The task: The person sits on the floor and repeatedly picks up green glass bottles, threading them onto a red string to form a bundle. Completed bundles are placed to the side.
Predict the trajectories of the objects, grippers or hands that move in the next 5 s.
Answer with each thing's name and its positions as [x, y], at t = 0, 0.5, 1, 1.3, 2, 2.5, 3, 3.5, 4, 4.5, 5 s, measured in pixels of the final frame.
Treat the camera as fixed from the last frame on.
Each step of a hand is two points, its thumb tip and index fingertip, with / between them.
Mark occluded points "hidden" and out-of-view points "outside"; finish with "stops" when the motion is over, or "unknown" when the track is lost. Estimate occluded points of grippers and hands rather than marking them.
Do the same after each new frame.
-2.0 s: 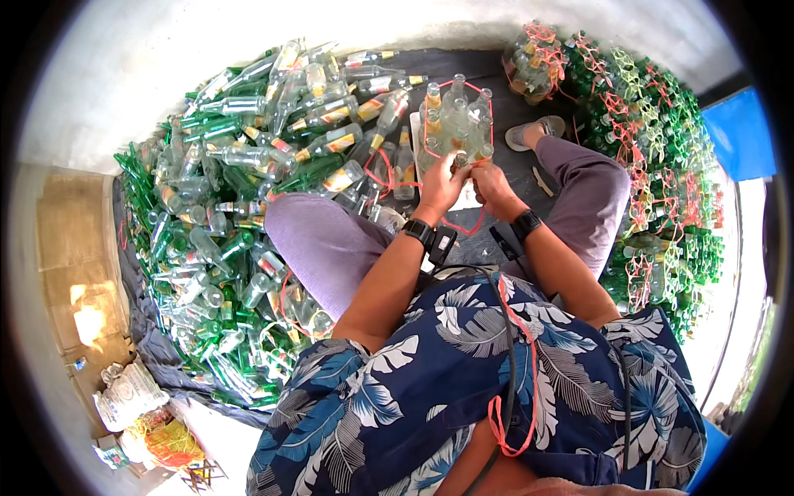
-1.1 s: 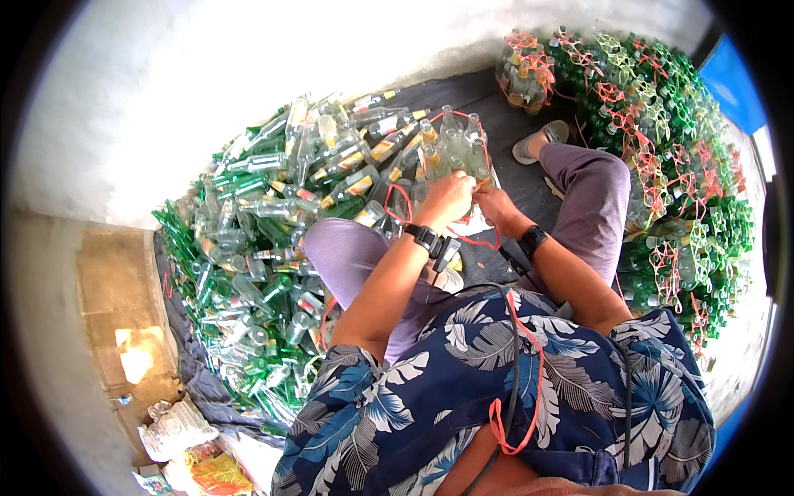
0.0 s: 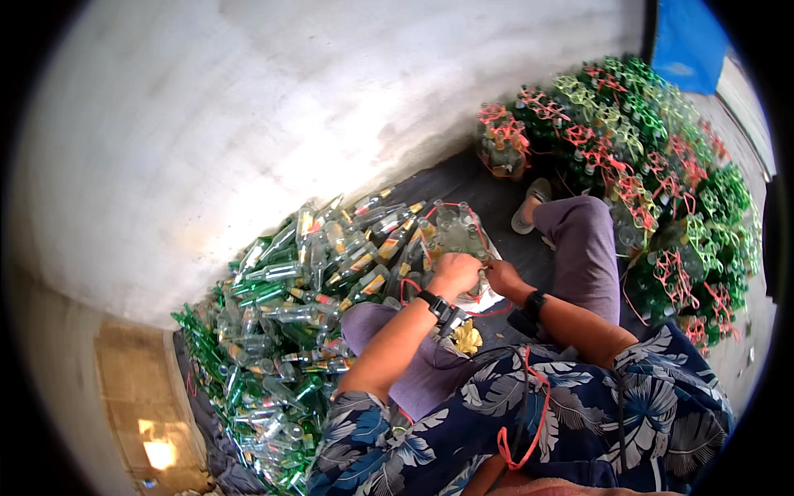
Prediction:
red string: [484, 267] [484, 269] [482, 271] [478, 269] [466, 267] [465, 263] [466, 263] [467, 263] [467, 266] stops
left hand: [473, 270]/[473, 272] [473, 270]/[471, 272] [468, 264]/[468, 267] [464, 267]/[464, 265] [446, 257]/[445, 257] [448, 246]/[446, 247] [453, 241]/[454, 241] [455, 242]/[457, 240] [453, 244]/[455, 240] [449, 242]/[449, 240] [470, 275]/[466, 267]
right hand: [486, 270]/[481, 266] [491, 275]/[488, 274] [481, 277]/[485, 282] [480, 274]/[481, 281] [478, 272]/[477, 280] [477, 271]/[474, 278] [477, 273]/[473, 276] [478, 275]/[474, 277] [475, 279]/[474, 283] [482, 278]/[480, 281] [484, 276]/[479, 277]

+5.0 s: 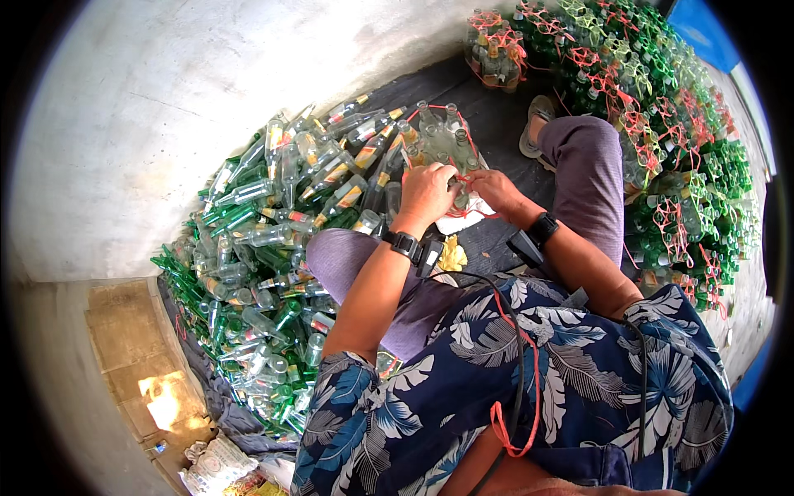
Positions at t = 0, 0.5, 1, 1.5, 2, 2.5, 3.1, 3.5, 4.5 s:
red string: [462, 179] [466, 178] [469, 178] [472, 170] [470, 162] [471, 160] [469, 161] [452, 183] [469, 174]
left hand: [458, 186]/[453, 176] [456, 183]/[451, 176] [457, 179]/[460, 172] [464, 174]/[462, 174] [465, 172]/[463, 171] [460, 174]/[461, 173] [456, 174]/[453, 168] [426, 188]/[415, 179] [463, 176]/[461, 171]
right hand: [473, 188]/[467, 190] [479, 190]/[475, 191] [482, 186]/[477, 189] [482, 166]/[484, 169] [478, 152]/[481, 150] [481, 155]/[483, 154] [477, 157]/[475, 156] [474, 159]/[470, 161] [471, 177]/[467, 177]

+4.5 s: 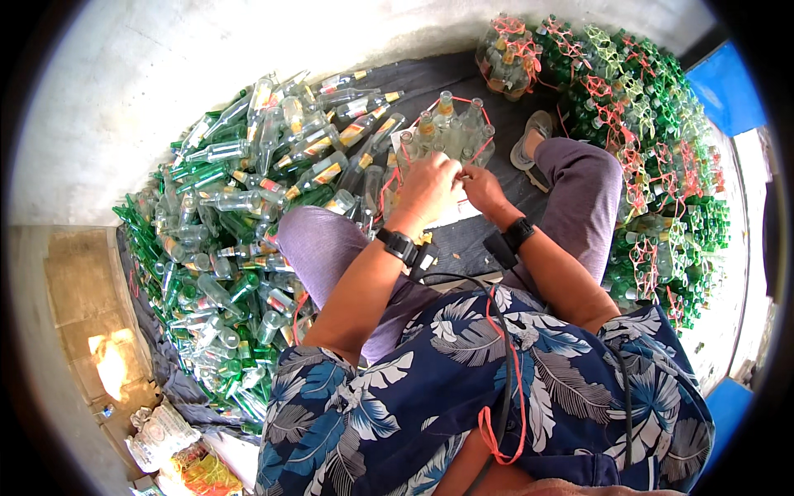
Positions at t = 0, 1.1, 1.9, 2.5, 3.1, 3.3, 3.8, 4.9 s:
red string: [462, 175] [456, 171] [446, 175] [450, 176] [452, 174] [454, 172] [451, 178] [436, 171]
left hand: [457, 177]/[456, 171] [445, 176]/[444, 177] [441, 180]/[439, 181] [442, 179]/[440, 178] [442, 181]/[441, 178] [442, 180]/[441, 175] [442, 171]/[439, 172] [421, 155]/[417, 155]
right hand: [461, 178]/[456, 176] [454, 174]/[451, 178] [440, 184]/[438, 182] [442, 183]/[444, 188] [444, 179]/[447, 186] [449, 177]/[452, 187] [452, 184]/[454, 192] [449, 178]/[443, 186]

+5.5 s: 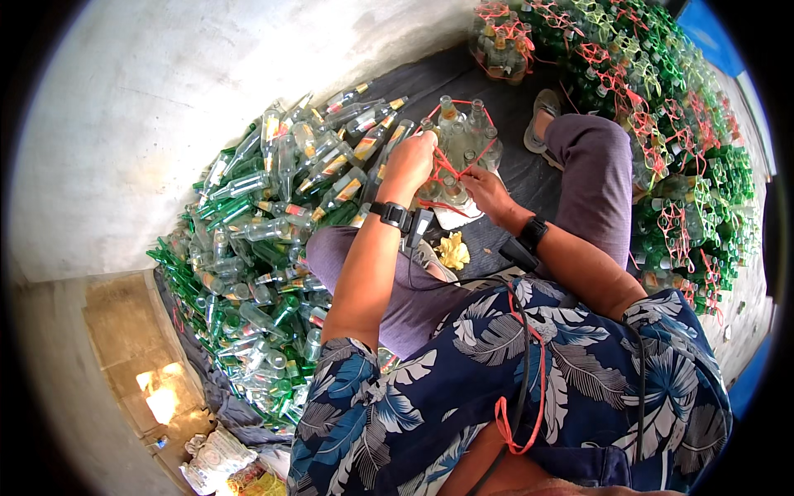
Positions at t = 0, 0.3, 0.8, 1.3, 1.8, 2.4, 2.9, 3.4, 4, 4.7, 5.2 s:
red string: [449, 169] [449, 168] [452, 169] [451, 171] [451, 170] [455, 170] [452, 172] [457, 174] [452, 176] [457, 177] [466, 170]
left hand: [431, 146]/[431, 143] [433, 142]/[433, 142] [439, 144]/[439, 146] [436, 147]/[436, 150] [435, 146]/[435, 151] [436, 158]/[431, 152] [435, 191]/[422, 164] [463, 180]/[413, 174] [445, 177]/[414, 169] [446, 181]/[404, 160] [459, 174]/[457, 169]
right hand: [463, 178]/[455, 183] [461, 180]/[454, 180] [461, 183]/[451, 181] [464, 181]/[456, 183] [467, 184]/[465, 186] [467, 181]/[467, 185] [470, 184]/[467, 185] [473, 187]/[470, 188] [467, 191]/[469, 195] [475, 187]/[472, 189] [478, 176]/[474, 181]

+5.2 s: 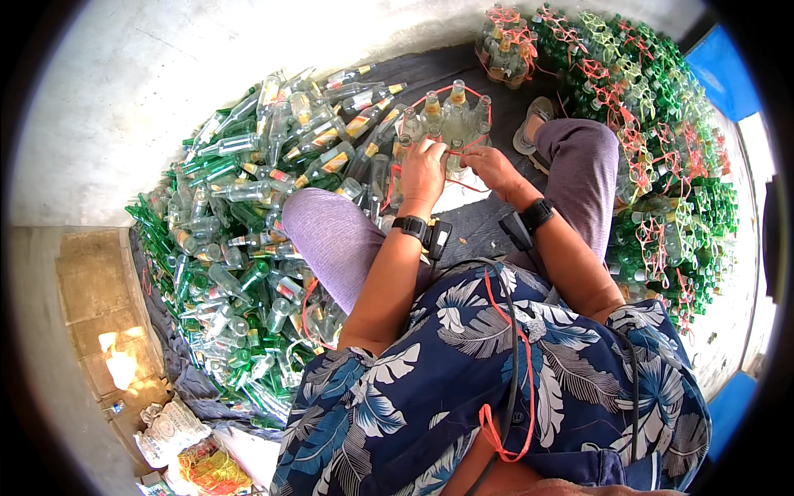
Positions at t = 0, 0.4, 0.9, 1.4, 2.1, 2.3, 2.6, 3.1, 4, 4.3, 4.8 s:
left hand: [446, 155]/[445, 150] [448, 149]/[445, 147] [447, 148]/[447, 146] [448, 150]/[449, 148] [450, 151]/[449, 148] [448, 151]/[448, 147] [449, 151]/[447, 147] [441, 151]/[442, 141] [445, 215]/[441, 212] [491, 236]/[487, 237] [470, 210]/[470, 207]
right hand: [464, 160]/[460, 165] [469, 143]/[461, 145] [469, 132]/[460, 132] [478, 151]/[471, 151] [472, 153]/[472, 155] [469, 151]/[470, 154] [467, 150]/[469, 155] [464, 145]/[472, 159] [464, 144]/[483, 157] [466, 143]/[483, 156] [461, 149]/[473, 155]

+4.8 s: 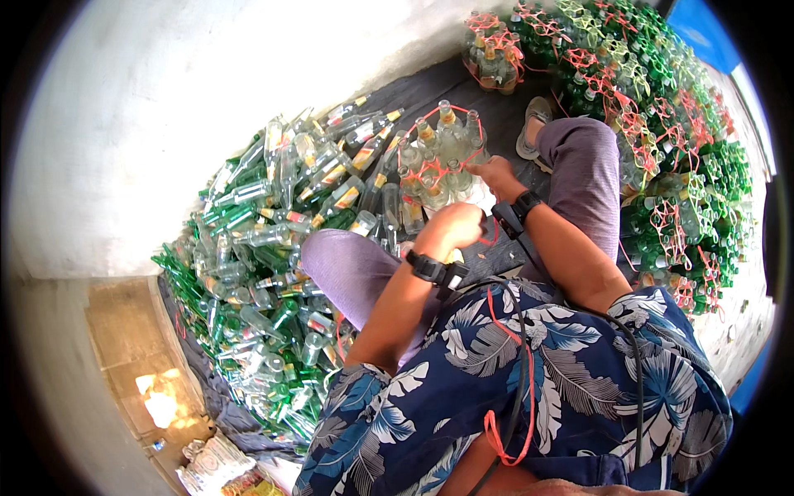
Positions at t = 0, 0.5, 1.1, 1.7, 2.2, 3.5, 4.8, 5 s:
red string: [454, 171] [474, 165] [473, 162] [476, 160] [478, 159] [455, 151] [455, 158] [449, 159]
left hand: [480, 228]/[480, 225] [469, 167]/[466, 162] [464, 161]/[463, 163] [465, 162]/[467, 158] [461, 154]/[461, 156] [441, 126]/[438, 124] [438, 129]/[441, 130] [437, 139]/[436, 133]
right hand: [465, 167]/[478, 170] [467, 167]/[481, 172] [470, 165]/[485, 170] [469, 162]/[482, 168] [482, 161]/[491, 166] [470, 169]/[469, 176] [459, 184]/[456, 185] [453, 186]/[452, 187]

